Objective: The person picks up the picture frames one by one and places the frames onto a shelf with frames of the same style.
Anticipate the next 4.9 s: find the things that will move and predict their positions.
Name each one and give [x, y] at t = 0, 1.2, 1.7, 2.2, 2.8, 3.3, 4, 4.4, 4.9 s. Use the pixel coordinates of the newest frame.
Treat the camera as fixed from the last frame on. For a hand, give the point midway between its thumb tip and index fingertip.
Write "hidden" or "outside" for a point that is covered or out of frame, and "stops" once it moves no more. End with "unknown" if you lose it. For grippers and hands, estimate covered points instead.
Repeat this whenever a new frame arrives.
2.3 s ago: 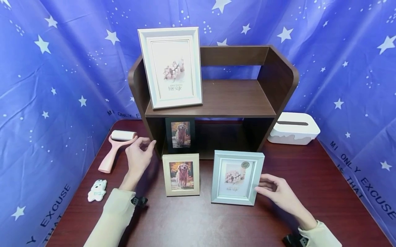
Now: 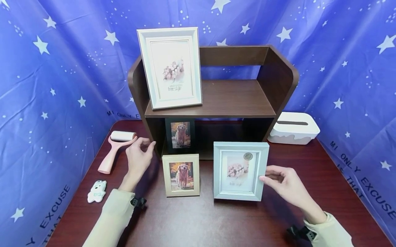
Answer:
light blue picture frame with flower print: [239, 171] [257, 118] [255, 99] [261, 75] [254, 62] [247, 64] [241, 67] [239, 69] [239, 70]
right hand: [264, 176] [287, 125] [287, 107] [293, 85] [282, 71] [273, 72] [267, 73] stops

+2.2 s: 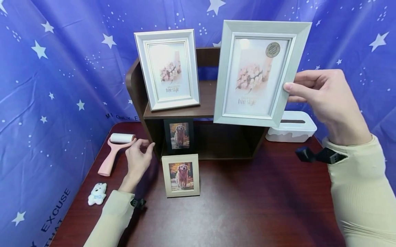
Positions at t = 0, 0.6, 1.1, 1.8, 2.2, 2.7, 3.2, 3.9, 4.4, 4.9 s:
light blue picture frame with flower print: [257, 75] [249, 62] [242, 64] [238, 67] stops
right hand: [288, 83] [277, 70] [268, 71] [262, 72] stops

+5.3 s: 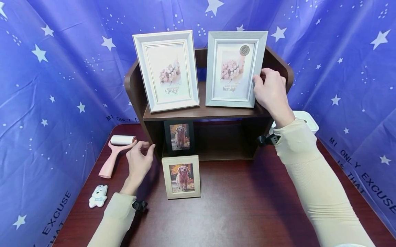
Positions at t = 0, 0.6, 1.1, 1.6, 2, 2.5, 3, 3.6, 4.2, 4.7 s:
right hand: [260, 72] [260, 70] [263, 71] [271, 77] [271, 90] [272, 107] [274, 122] [275, 132] [268, 139] [266, 139]

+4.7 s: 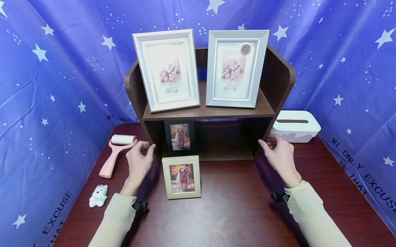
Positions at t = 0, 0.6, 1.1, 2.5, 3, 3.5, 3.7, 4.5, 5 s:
beige picture frame with dog photo: [182, 177] [182, 177] [182, 177] [182, 177] [182, 177] [182, 177] [181, 177] [199, 158] [208, 145]
left hand: [154, 145] [153, 146] [151, 152] [167, 178] [169, 181] [170, 181] [170, 180] [187, 160] [196, 147]

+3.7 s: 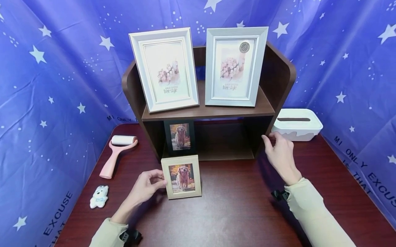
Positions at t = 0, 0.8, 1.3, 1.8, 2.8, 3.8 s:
beige picture frame with dog photo: [181, 177] [199, 158] [208, 145] [215, 140] [222, 135] [224, 136]
left hand: [170, 181] [186, 160] [196, 147] [203, 141] [211, 136] [213, 135]

